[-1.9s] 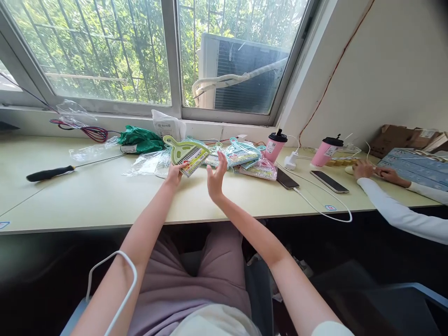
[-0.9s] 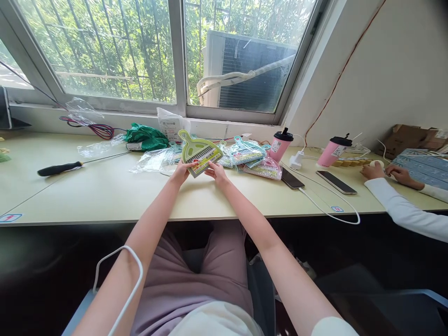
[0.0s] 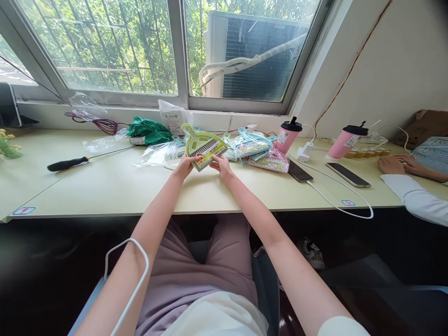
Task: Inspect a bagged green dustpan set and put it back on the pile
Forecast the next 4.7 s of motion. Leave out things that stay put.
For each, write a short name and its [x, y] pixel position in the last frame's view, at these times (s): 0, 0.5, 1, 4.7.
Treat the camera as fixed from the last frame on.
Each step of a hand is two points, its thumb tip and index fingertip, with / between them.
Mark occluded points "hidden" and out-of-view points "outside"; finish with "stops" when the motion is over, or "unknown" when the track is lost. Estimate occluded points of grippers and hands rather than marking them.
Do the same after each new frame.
clear plastic bag: [159, 156] [159, 156] [167, 150] [163, 136]
left hand: [201, 158]/[197, 144] [190, 144]/[181, 138] [177, 156]/[180, 152] [182, 147]/[183, 146]

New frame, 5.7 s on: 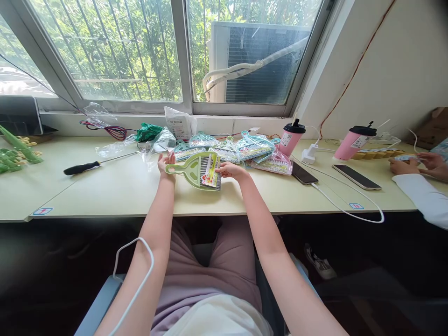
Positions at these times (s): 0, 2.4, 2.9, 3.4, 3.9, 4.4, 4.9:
green dustpan and brush set: [199, 171] [191, 165] [186, 172] [206, 148] [214, 148] [220, 144] [218, 144]
clear plastic bag: [160, 149] [168, 159] [162, 167] [189, 153] [209, 142] [218, 141] [216, 140]
left hand: [168, 157]/[160, 151] [188, 151]/[189, 149] [194, 155]/[196, 148] unknown
right hand: [212, 172]/[214, 170] [205, 169]/[205, 167] [203, 175]/[202, 173] [212, 157]/[216, 157] [217, 156]/[224, 158] [224, 155]/[228, 155] [221, 155]/[225, 155]

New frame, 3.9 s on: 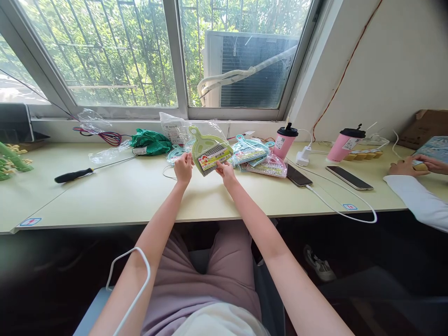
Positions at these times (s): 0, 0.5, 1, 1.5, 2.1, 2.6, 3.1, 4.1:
green dustpan and brush set: [209, 152] [215, 149] [213, 148] [223, 147] [213, 144] [199, 148] [218, 141] [218, 148]
clear plastic bag: [204, 147] [213, 146] [211, 144] [223, 145] [211, 142] [198, 146] [217, 139] [218, 146]
left hand: [192, 152]/[192, 162] [203, 156]/[199, 157] [205, 157]/[186, 146] [217, 166]/[214, 168] [215, 168]/[215, 166] unknown
right hand: [213, 160]/[220, 162] [219, 159]/[223, 159] [216, 159]/[220, 159] [222, 160]/[229, 160] [216, 156]/[220, 156] [209, 158]/[212, 156] [220, 156]/[226, 157] [222, 159]/[227, 160]

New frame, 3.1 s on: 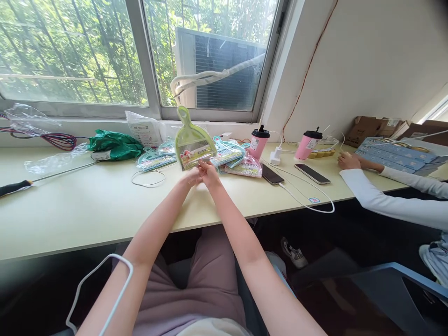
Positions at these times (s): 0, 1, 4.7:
green dustpan and brush set: [193, 145] [193, 151] [193, 158]
clear plastic bag: [193, 143] [193, 150] [192, 157]
left hand: [210, 159]/[209, 156] [189, 165]/[183, 159] [184, 170]/[178, 156]
right hand: [196, 160]/[202, 161] [198, 163]/[204, 163] [204, 166]/[207, 164]

